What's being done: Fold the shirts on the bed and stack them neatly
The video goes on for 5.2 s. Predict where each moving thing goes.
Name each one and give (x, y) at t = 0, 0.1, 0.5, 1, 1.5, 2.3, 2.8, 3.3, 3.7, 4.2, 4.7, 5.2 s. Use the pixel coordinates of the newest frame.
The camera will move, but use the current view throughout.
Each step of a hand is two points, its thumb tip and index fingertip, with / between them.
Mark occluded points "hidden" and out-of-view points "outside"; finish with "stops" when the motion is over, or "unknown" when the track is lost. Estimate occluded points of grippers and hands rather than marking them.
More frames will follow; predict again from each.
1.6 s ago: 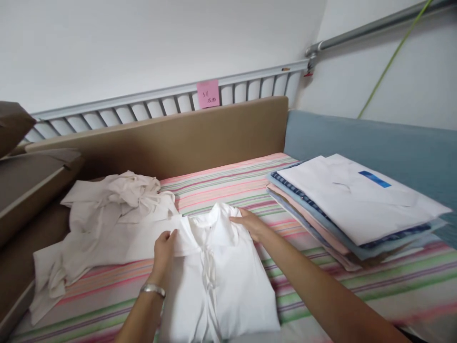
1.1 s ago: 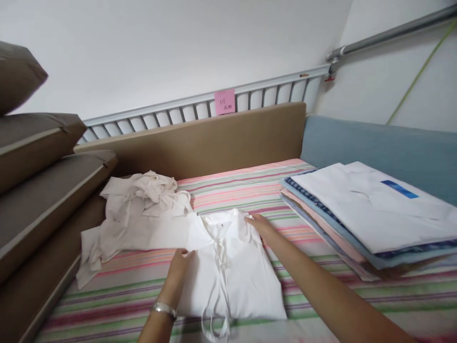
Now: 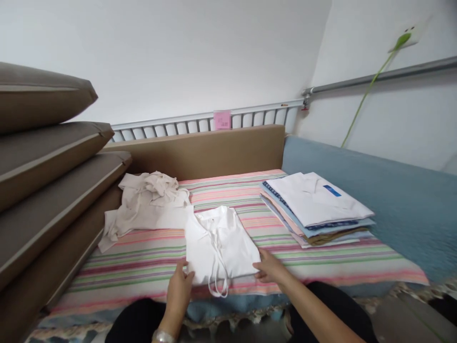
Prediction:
left hand: (189, 268)/(187, 261) (189, 268)/(185, 264) (191, 271)/(188, 264) (193, 280)/(193, 284) (194, 288)/(193, 292) (192, 284)/(194, 290) (184, 294)/(184, 298) (183, 283)/(180, 294) (214, 269)/(212, 253) (217, 277)/(213, 257) stops
right hand: (256, 260)/(253, 248) (259, 253)/(257, 238) (229, 262)/(226, 247) (230, 262)/(227, 247) unknown

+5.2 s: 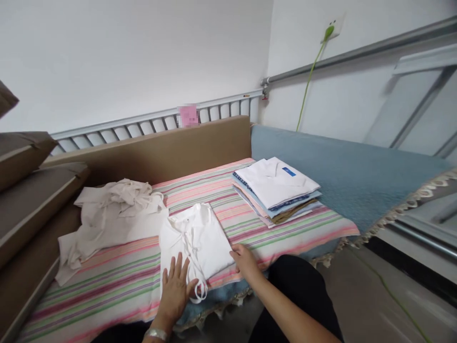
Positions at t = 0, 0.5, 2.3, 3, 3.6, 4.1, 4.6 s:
white blouse with neck ties: (193, 246) (194, 249) (183, 278) (202, 252) stops
left hand: (192, 278)/(189, 260) (165, 279)/(158, 268) (154, 312)/(155, 311) (162, 251)/(151, 243) (179, 257)/(175, 245) stops
right hand: (232, 251)/(229, 250) (233, 250)/(232, 252) (199, 238)/(198, 236) (232, 226)/(230, 222) (232, 255)/(234, 256) (237, 244)/(234, 244) (236, 265)/(237, 264)

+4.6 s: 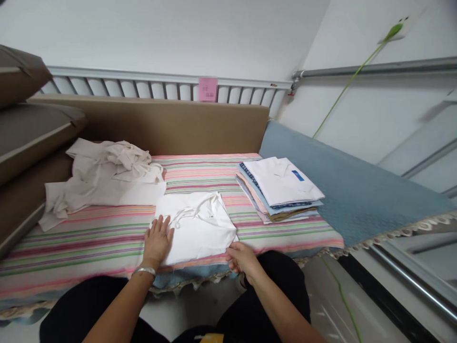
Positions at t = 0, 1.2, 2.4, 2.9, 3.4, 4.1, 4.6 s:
left hand: (171, 229)/(169, 218) (171, 229)/(169, 218) (180, 230)/(179, 216) stops
right hand: (226, 248)/(227, 247) (226, 246)/(228, 247) (215, 197)/(213, 195) (214, 192)/(212, 188) (211, 192)/(213, 196) (217, 197)/(216, 195) (210, 196)/(204, 195)

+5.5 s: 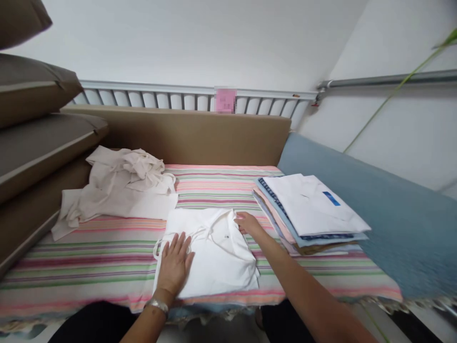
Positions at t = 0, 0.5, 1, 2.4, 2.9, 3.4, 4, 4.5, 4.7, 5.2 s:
left hand: (191, 253)/(191, 238) (201, 230)/(201, 219) (234, 211)/(237, 215) (233, 225)/(234, 217) (234, 237)/(237, 229) (236, 243)/(239, 228) (201, 250)/(200, 235) (180, 254)/(178, 239) (151, 251)/(150, 245) (155, 239)/(152, 239)
right hand: (235, 219)/(235, 214) (245, 242)/(247, 243) (250, 258)/(244, 241) (250, 253)/(246, 242) (239, 223)/(237, 215) (237, 215)/(235, 216) (224, 244)/(226, 230) (232, 242)/(232, 231) (238, 231)/(238, 232) (232, 239)/(231, 241)

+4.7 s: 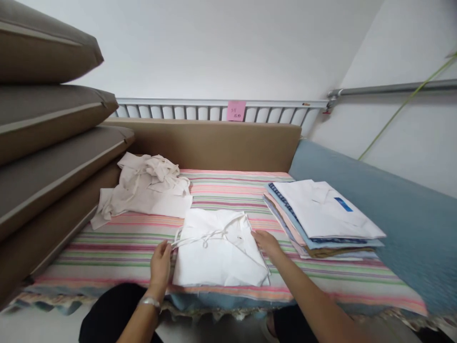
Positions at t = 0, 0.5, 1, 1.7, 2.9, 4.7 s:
white blouse with neck ties: (218, 248) (217, 249) (221, 249) (226, 254) stops
left hand: (171, 243)/(170, 239) (174, 234)/(171, 234) (172, 241)/(172, 240) (187, 245)/(190, 236) (230, 244)/(230, 241) (231, 230)/(233, 233)
right hand: (249, 232)/(249, 233) (244, 238)/(242, 240) (248, 238)/(243, 230) (255, 250)/(251, 243) (251, 247)/(252, 229) (236, 234)/(233, 235)

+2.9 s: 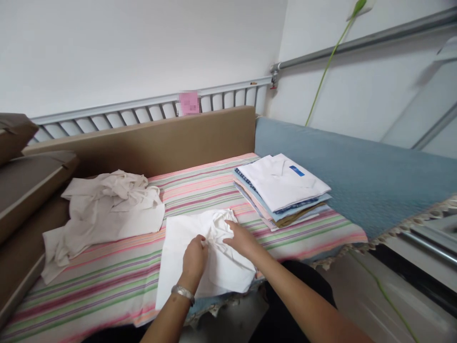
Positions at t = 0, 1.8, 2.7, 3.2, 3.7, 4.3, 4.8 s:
white blouse with neck ties: (204, 255) (204, 257) (203, 256) (204, 258) (206, 258) (205, 258) (218, 230)
left hand: (205, 245)/(206, 241) (204, 229)/(207, 231) (205, 229)/(207, 231) (195, 239)/(199, 229) (203, 246)/(205, 232) (190, 242)/(188, 229) unknown
right hand: (225, 241)/(225, 221) (210, 232)/(208, 234) (215, 216)/(208, 223) (229, 223)/(232, 215) (229, 217)/(225, 210) (236, 223)/(238, 218) unknown

